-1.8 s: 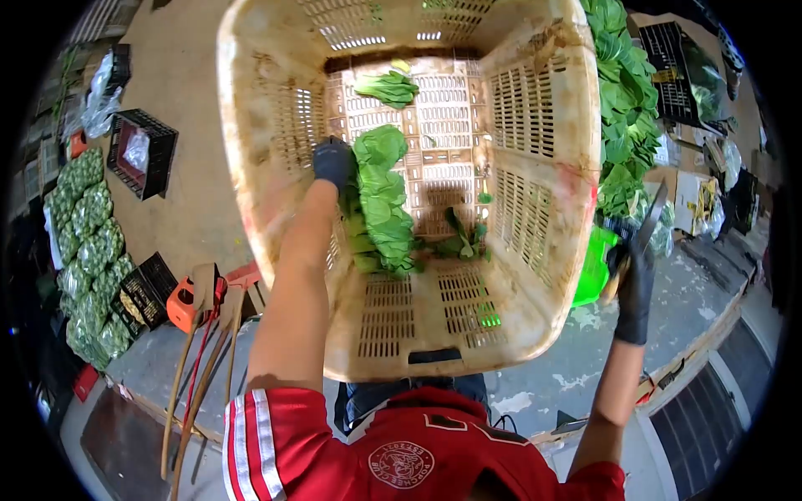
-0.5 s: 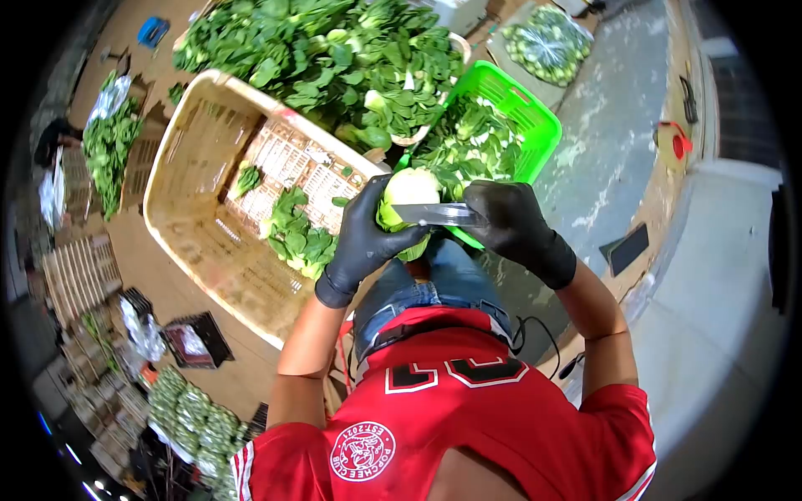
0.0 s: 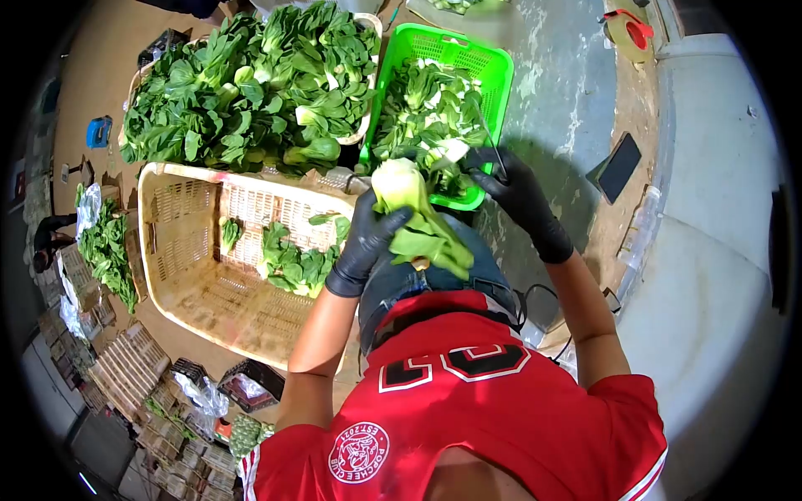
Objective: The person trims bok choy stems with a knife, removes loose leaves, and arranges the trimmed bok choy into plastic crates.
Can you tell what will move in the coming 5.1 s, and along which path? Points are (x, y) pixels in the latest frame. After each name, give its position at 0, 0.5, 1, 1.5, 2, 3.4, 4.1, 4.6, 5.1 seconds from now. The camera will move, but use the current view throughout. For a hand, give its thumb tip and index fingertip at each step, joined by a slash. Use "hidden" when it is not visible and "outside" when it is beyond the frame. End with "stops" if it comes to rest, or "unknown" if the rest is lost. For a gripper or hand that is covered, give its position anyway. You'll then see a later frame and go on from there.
knife with wooden handle: (499, 163) (230, 120) (194, 136) (214, 234) (279, 252) (248, 158) (261, 248) (373, 226) (447, 150)
bok choy head: (414, 213) (256, 174) hidden hidden hidden hidden hidden hidden hidden
small bok choy head: (231, 232) (231, 232) (231, 232) (216, 241) (261, 251) hidden hidden hidden hidden
bok choy head: hidden hidden hidden hidden hidden (269, 254) (241, 267) (350, 214) (433, 191)
left hand: (408, 210)/(406, 173) (247, 247)/(250, 235) (223, 259)/(215, 254) (216, 255)/(202, 252) (268, 267)/(238, 252) (256, 273)/(257, 272) (260, 278)/(221, 252) (374, 235)/(339, 198) (443, 196)/(411, 140)
right hand: (473, 179)/(477, 161) (232, 155)/(240, 128) (200, 150)/(205, 142) (221, 242)/(205, 233) (284, 250)/(286, 239) (247, 175)/(254, 166) (257, 271)/(244, 246) (393, 220)/(399, 210) (432, 179)/(450, 143)

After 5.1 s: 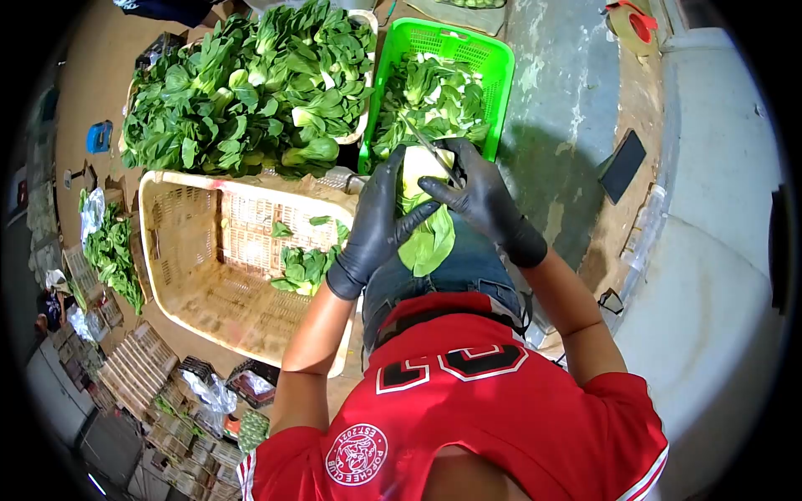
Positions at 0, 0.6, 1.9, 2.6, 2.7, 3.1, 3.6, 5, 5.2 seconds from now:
knife with wooden handle: (439, 158) (426, 174) (454, 145) (413, 191) (402, 184) hidden hidden hidden hidden
bok choy head: (425, 200) (395, 191) (390, 236) (399, 236) (392, 236) (377, 240) (390, 233) hidden hidden
bok choy head: hidden hidden hidden hidden hidden hidden hidden (289, 267) (251, 273)
left hand: (436, 205)/(401, 149) (411, 204)/(376, 160) (394, 209)/(402, 185) (417, 226)/(379, 184) (420, 237)/(377, 190) (406, 244)/(379, 200) (409, 238)/(385, 196) (287, 283)/(279, 275) (263, 284)/(250, 274)
right hand: (424, 189)/(442, 150) (409, 190)/(410, 156) (448, 184)/(446, 163) (401, 221)/(409, 178) (394, 231)/(399, 183) (450, 177)/(463, 167) (435, 194)/(448, 191) (301, 180)/(308, 176) (275, 250)/(268, 245)

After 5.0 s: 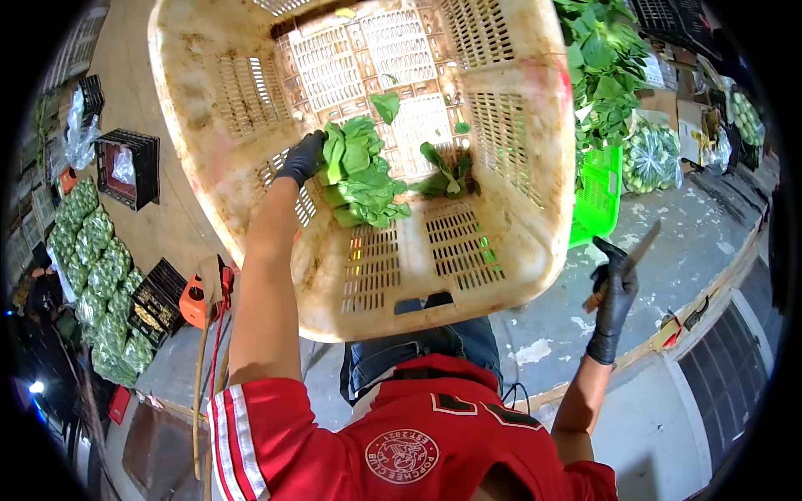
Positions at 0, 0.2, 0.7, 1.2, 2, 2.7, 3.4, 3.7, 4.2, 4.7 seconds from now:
knife with wooden handle: hidden hidden (627, 349) (628, 343) (633, 370) (610, 291) (580, 299) (600, 335) (631, 387) (632, 374)
bok choy head: (350, 148) (380, 147) (625, 364) (630, 373) (611, 379) hidden hidden hidden hidden hidden
bok choy head: hidden hidden hidden hidden hidden (411, 227) (364, 153) (552, 314) (627, 366) (626, 365)
left hand: (325, 157)/(325, 138) (380, 182)/(371, 141) (619, 381)/(636, 343) (623, 385)/(641, 359) (614, 390)/(623, 364) outside (347, 178)/(328, 147) (549, 361)/(599, 309) (624, 396)/(655, 363) (625, 388)/(654, 360)
right hand: (613, 256)/(605, 247) (555, 273)/(554, 256) (617, 361)/(626, 352) (612, 353)/(620, 340) (618, 379)/(626, 368) (601, 296)/(602, 295) (574, 305)/(580, 295) (578, 350)/(611, 319) (630, 390)/(633, 389) (630, 376)/(637, 360)

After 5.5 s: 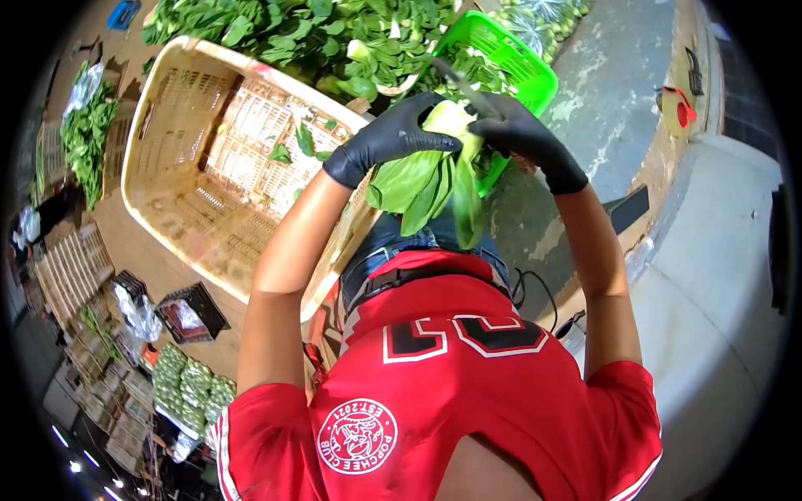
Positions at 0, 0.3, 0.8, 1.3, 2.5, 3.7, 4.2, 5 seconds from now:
knife with wooden handle: (474, 98) (431, 92) (510, 91) (509, 122) (391, 132) (576, 121) (588, 129) (397, 45)
bok choy head: (432, 160) (414, 150) (388, 136) hidden hidden hidden hidden hidden
bok choy head: hidden hidden hidden (267, 225) (345, 144) (565, 160) (571, 156) (383, 128)
left hand: (454, 146)/(439, 100) (433, 133)/(411, 91) (380, 103)/(384, 85) (150, 106)/(144, 110) (381, 173)/(346, 124) (539, 158)/(524, 113) (548, 155)/(536, 111) (363, 100)/(384, 87)
right hand: (475, 128)/(467, 114) (433, 129)/(438, 109) (497, 100)/(511, 86) (497, 139)/(504, 144) (372, 172)/(379, 110) (563, 164)/(562, 108) (564, 141)/(568, 118) (388, 79)/(400, 58)

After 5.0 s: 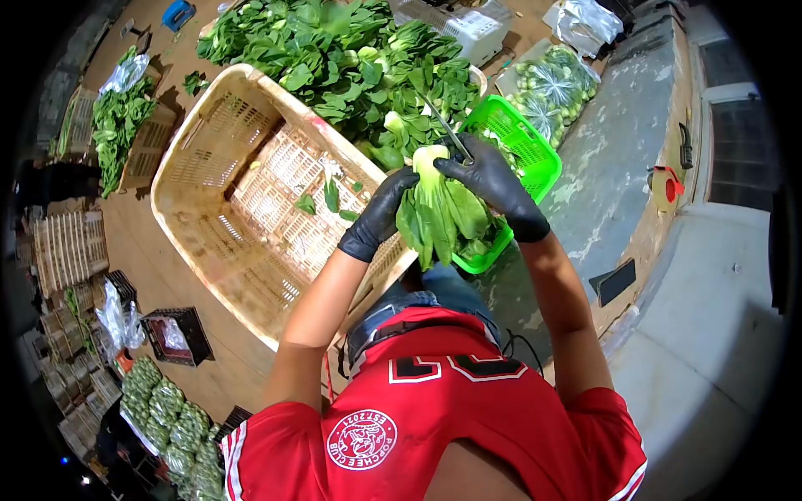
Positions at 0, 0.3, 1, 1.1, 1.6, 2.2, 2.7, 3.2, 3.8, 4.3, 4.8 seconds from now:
knife with wooden handle: (451, 135) (429, 138) (427, 188) (441, 188) (467, 220) (450, 252) (445, 202) (524, 230) (544, 178) (521, 180) (507, 197)
bok choy head: (436, 200) (395, 197) (374, 174) (364, 164) hidden hidden hidden hidden hidden hidden hidden
bok choy head: hidden (322, 275) (322, 275) (322, 275) (322, 275) (312, 255) (415, 216) (605, 242) (558, 224) (476, 230) hidden
left hand: (414, 174)/(429, 166) (378, 177)/(397, 172) (355, 166)/(380, 154) (343, 157)/(365, 145) (246, 193)/(238, 188) (328, 281)/(315, 271) (419, 242)/(391, 192) (526, 259)/(527, 221) (494, 190)/(504, 188) (436, 199)/(457, 201) (210, 82)/(206, 89)
right hand: (442, 162)/(450, 145) (418, 165)/(428, 167) (414, 214)/(420, 210) (429, 218)/(434, 216) (455, 234)/(456, 241) (437, 263)/(438, 268) (425, 235)/(421, 211) (526, 240)/(530, 247) (532, 207)/(529, 187) (513, 195)/(526, 182) (495, 209)/(497, 206)

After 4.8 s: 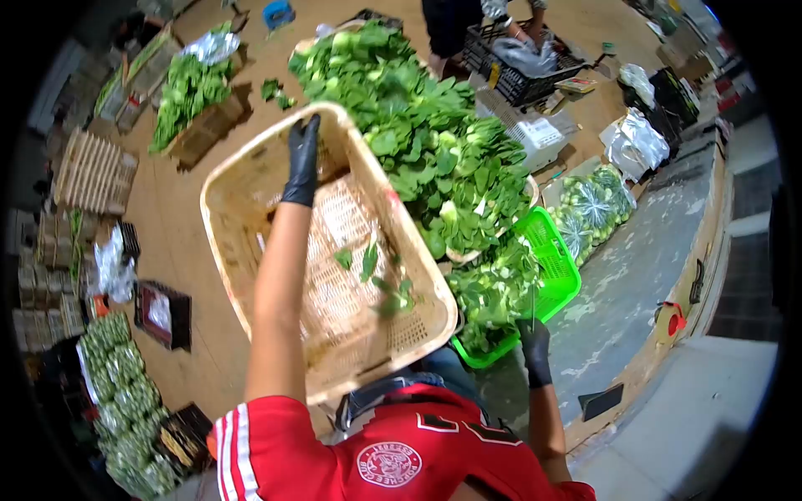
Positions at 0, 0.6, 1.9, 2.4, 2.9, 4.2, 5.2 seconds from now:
knife with wooden handle: (533, 313) (435, 240) (218, 305) (232, 272) (370, 327) (440, 135) (386, 312)
large beige plastic crate: (332, 250) (321, 262) (202, 351) (218, 299) (218, 292) stops
left hand: (315, 117)/(304, 119) (247, 321)/(246, 318) (182, 421)/(184, 419) (188, 337)/(182, 340) (276, 332)/(275, 328) (384, 112)/(401, 118) (300, 199)/(298, 190)
right hand: (520, 321)/(522, 319) (426, 260)/(420, 251) (217, 317)/(215, 311) (232, 281)/(229, 278) (365, 341)/(366, 334) (425, 137)/(430, 132) (370, 315)/(374, 309)

